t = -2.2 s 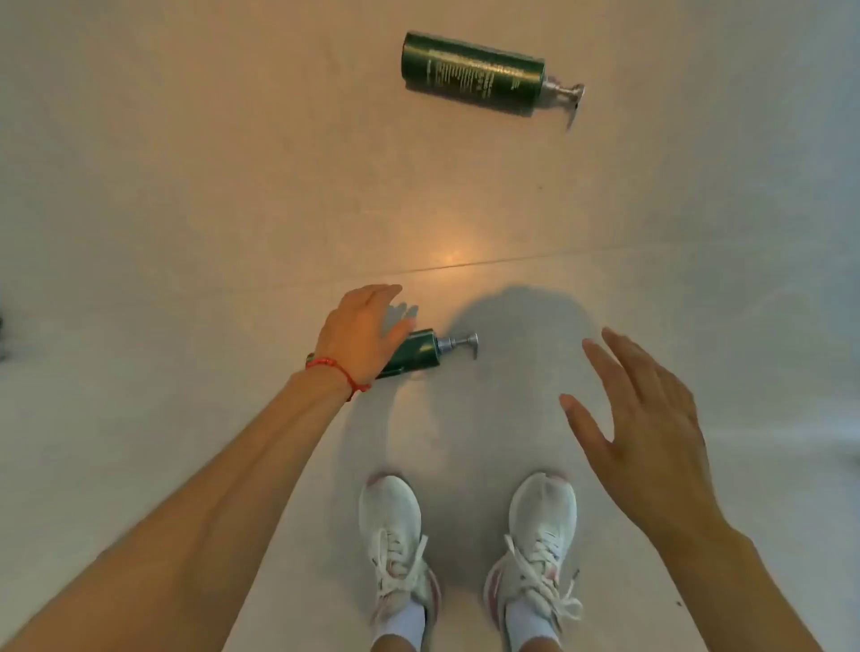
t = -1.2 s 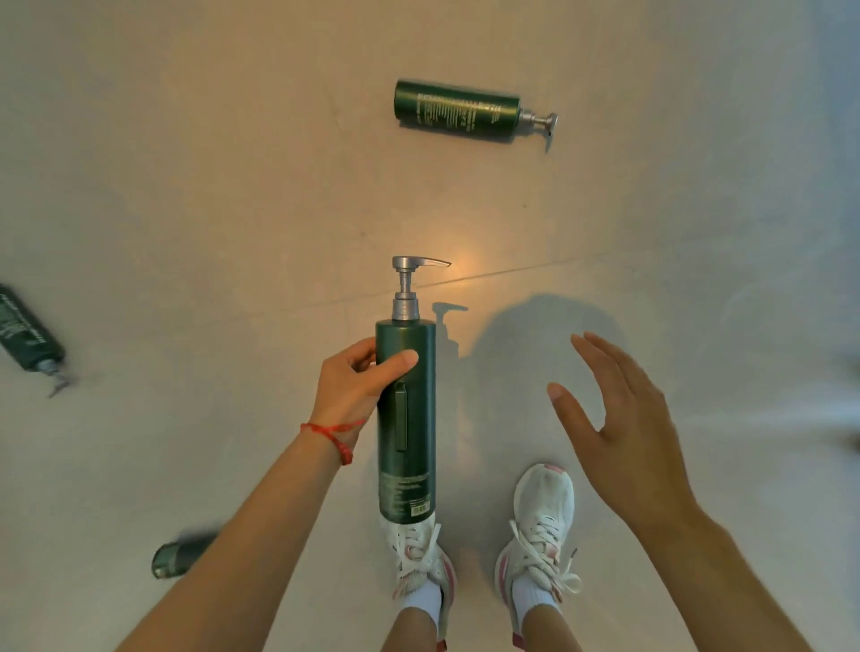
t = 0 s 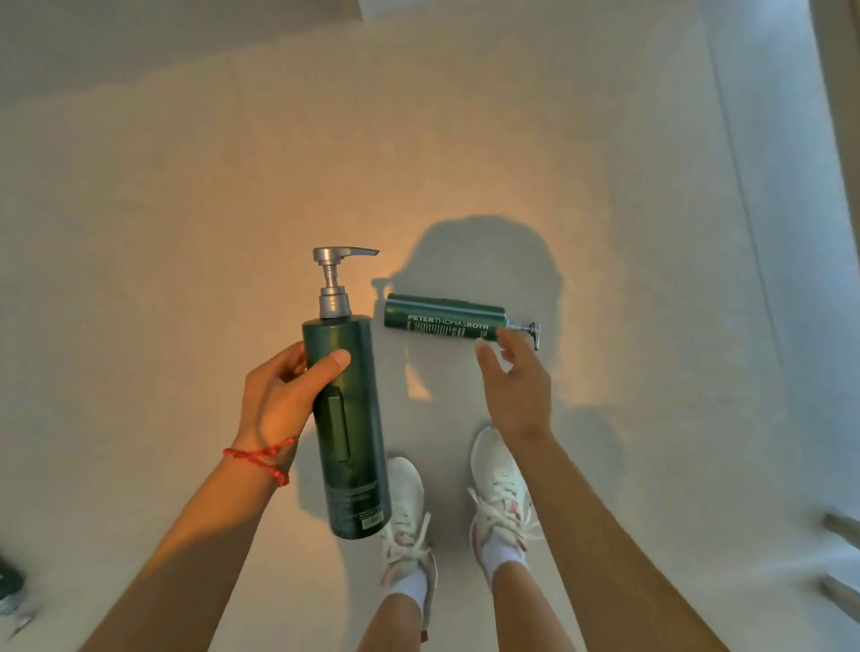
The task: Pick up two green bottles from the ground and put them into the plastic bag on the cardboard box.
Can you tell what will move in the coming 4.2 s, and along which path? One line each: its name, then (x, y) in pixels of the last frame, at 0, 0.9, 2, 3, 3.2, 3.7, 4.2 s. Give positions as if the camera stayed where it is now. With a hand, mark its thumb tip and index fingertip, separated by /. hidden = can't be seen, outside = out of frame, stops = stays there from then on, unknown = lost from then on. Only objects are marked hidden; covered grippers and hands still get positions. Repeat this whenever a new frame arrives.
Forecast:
green pump bottle: (449, 319) (461, 338) hidden hidden hidden hidden hidden
right hand: (479, 345)/(482, 343) (484, 304)/(488, 308) unknown

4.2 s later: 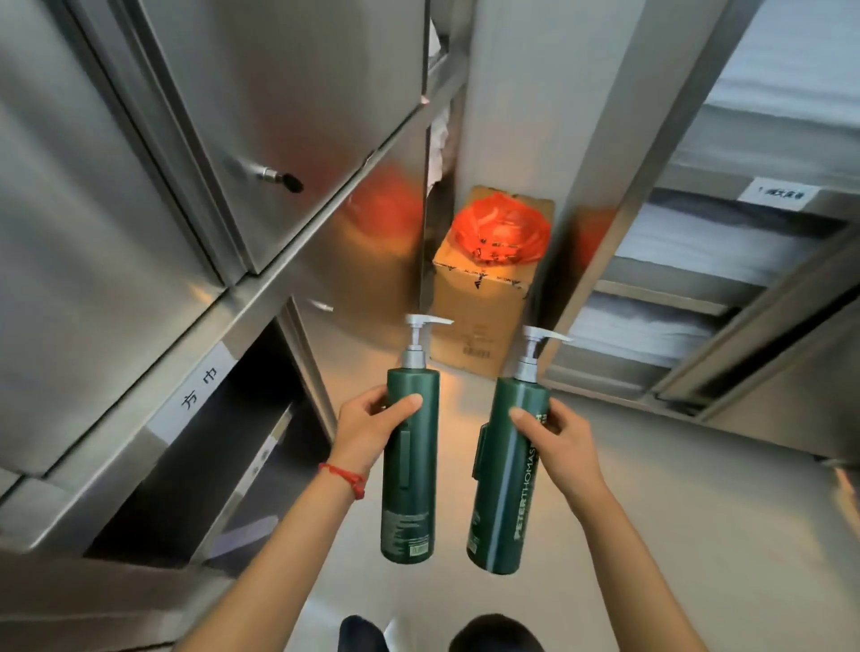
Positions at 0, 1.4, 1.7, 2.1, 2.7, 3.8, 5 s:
green pump bottle: (410, 460) (488, 209) (496, 201) (498, 209) (506, 216) (502, 220) (498, 214)
green pump bottle: (509, 470) (544, 200) (544, 194) (535, 197) (531, 212) (525, 209) (520, 209)
left hand: (417, 399)/(419, 394) (503, 158)/(501, 146) (511, 159)/(507, 144) (513, 172)/(504, 163) (514, 191)/(511, 175) (510, 193)/(504, 181) (502, 212)/(496, 202)
right hand: (508, 410)/(514, 399) (548, 161)/(559, 155) (544, 162)/(557, 156) (533, 172)/(549, 166) (521, 196)/(533, 187) (520, 193)/(535, 184) (538, 224)/(550, 219)

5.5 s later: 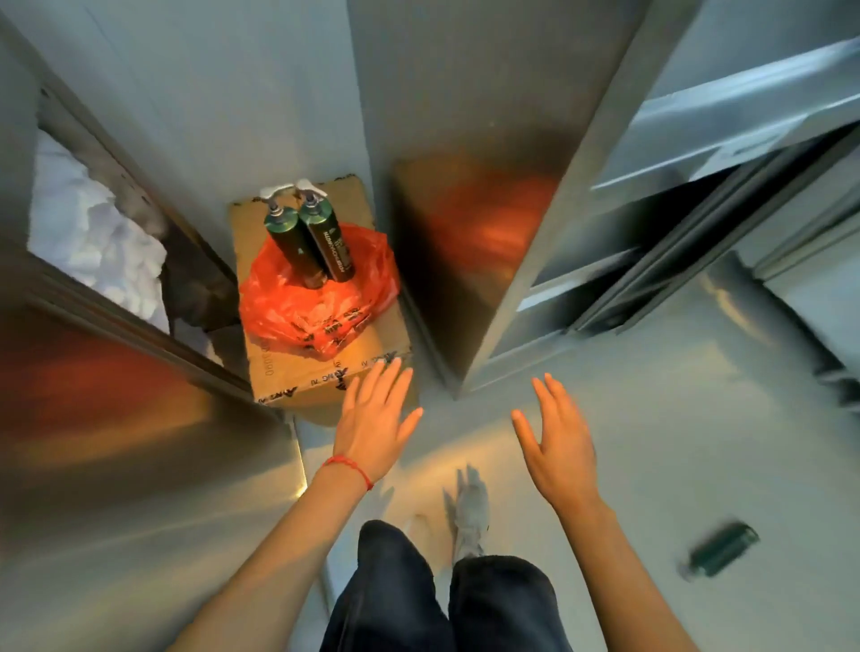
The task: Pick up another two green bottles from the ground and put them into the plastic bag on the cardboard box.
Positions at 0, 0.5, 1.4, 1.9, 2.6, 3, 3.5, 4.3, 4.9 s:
green pump bottle: (723, 548) (723, 548) (723, 548) (723, 548) (723, 548) (723, 548) (723, 548) (802, 592) outside
left hand: (419, 407)/(407, 365) (671, 502)/(677, 449) outside outside outside outside (737, 589)/(740, 604) (807, 622)/(815, 632) outside
right hand: (514, 412)/(535, 380) (794, 620)/(831, 602) outside outside outside outside (719, 596)/(703, 610) (767, 621)/(748, 634) outside

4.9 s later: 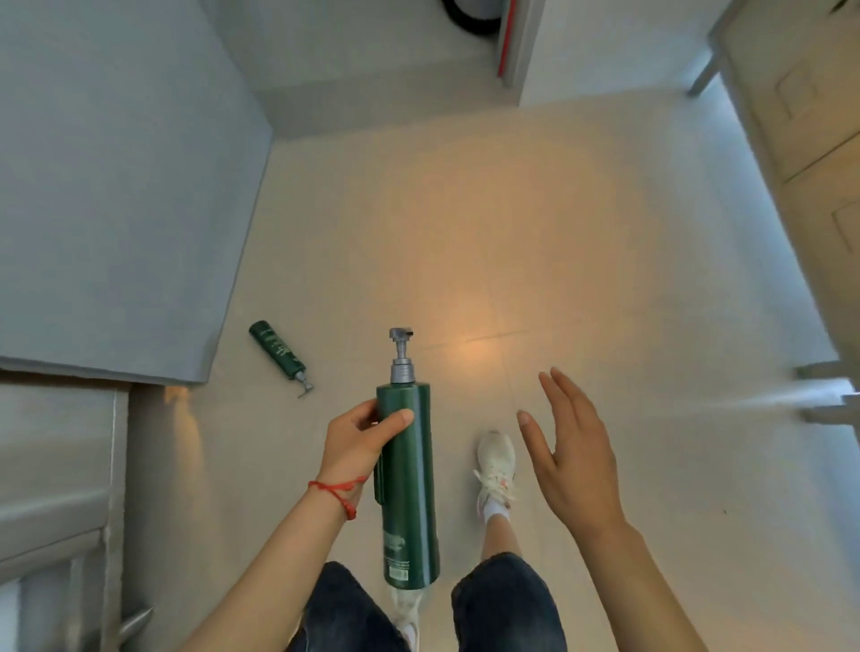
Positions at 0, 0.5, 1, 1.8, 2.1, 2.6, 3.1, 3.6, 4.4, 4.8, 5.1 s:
green pump bottle: (407, 477) (382, 254) (212, 90) (111, 142) (185, 245) (269, 334) (326, 353) (337, 343) (241, 314) (480, 286) outside
green pump bottle: (278, 350) (278, 350) (278, 350) (278, 350) (278, 350) (278, 350) (279, 354) (290, 336) (112, 340) (251, 419) (587, 515)
left hand: (409, 413)/(405, 399) (352, 167)/(346, 159) (154, 0)/(159, 21) (5, 151)/(7, 164) (109, 292)/(114, 307) (249, 372)/(248, 378) (315, 378)/(319, 380) (329, 369)/(331, 371) (236, 387)/(230, 394) (552, 402)/(560, 410) outside
right hand: (523, 413)/(539, 373) (507, 101)/(515, 63) outside outside (43, 177)/(12, 206) (194, 339)/(179, 354) (290, 357)/(279, 372) (287, 364)/(281, 370) (19, 408)/(9, 418) (213, 573)/(211, 585) outside

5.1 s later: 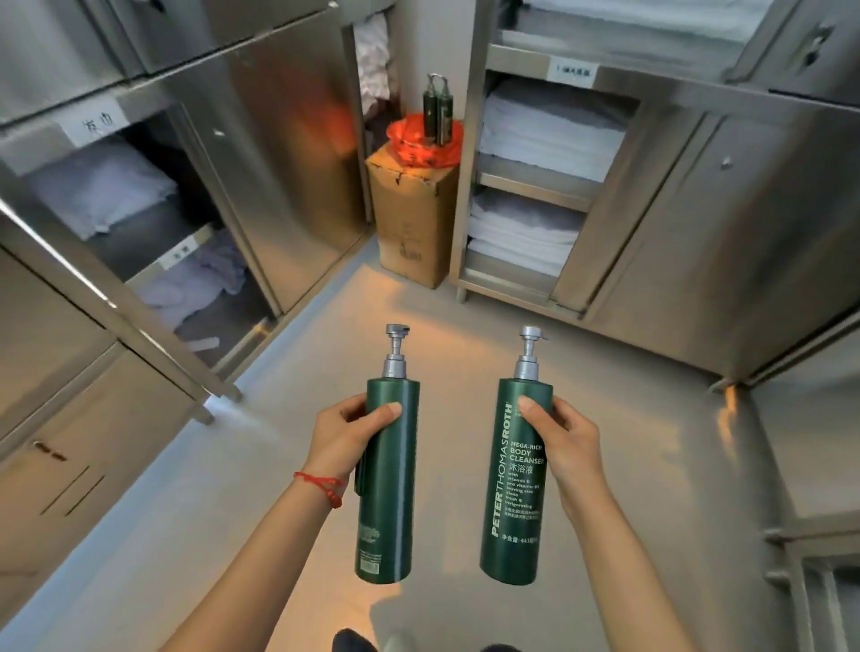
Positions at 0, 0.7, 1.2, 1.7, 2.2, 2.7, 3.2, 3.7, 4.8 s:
green pump bottle: (387, 475) (363, 202) (336, 104) (361, 50) (393, 39) (406, 49) (414, 70) (417, 86) (414, 93)
green pump bottle: (516, 476) (436, 210) (392, 125) (403, 80) (421, 60) (429, 58) (433, 77) (434, 93) (428, 90)
left hand: (399, 407)/(393, 398) (365, 185)/(361, 184) (344, 100)/(340, 95) (374, 58)/(370, 44) (401, 57)/(398, 46) (413, 77)/(411, 60) (419, 96)/(417, 87) (422, 112)/(421, 101) (418, 119)/(417, 111)
right hand: (515, 404)/(519, 399) (428, 172)/(431, 167) (395, 95)/(399, 97) (409, 64)/(415, 62) (423, 55)/(435, 50) (428, 70)/(445, 58) (429, 96)/(444, 83) (428, 113)/(444, 105) (425, 115)/(441, 111)

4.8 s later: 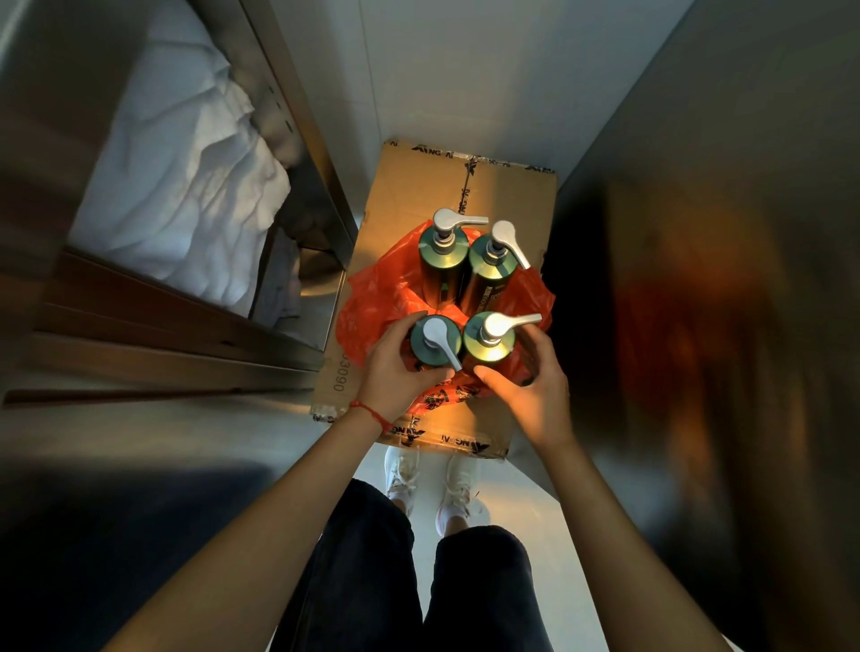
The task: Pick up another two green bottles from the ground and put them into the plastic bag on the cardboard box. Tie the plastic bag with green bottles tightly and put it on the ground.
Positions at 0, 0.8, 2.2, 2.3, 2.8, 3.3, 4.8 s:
green pump bottle: (435, 344) (444, 318) stops
red plastic bag: (441, 320) (441, 320) (456, 309) (455, 309) (466, 302) (479, 296) (476, 294)
left hand: (450, 371)/(430, 318) (347, 308)/(335, 297) (373, 286)/(377, 281) (371, 289)/(376, 283) (371, 276)/(374, 269) (410, 201)/(413, 190) (518, 214)/(532, 216)
right hand: (475, 372)/(510, 321) (549, 335)/(562, 324) (526, 320)/(536, 323) (523, 323)/(529, 326) (572, 315)/(568, 311) (613, 225)/(596, 226) (516, 171)/(504, 164)

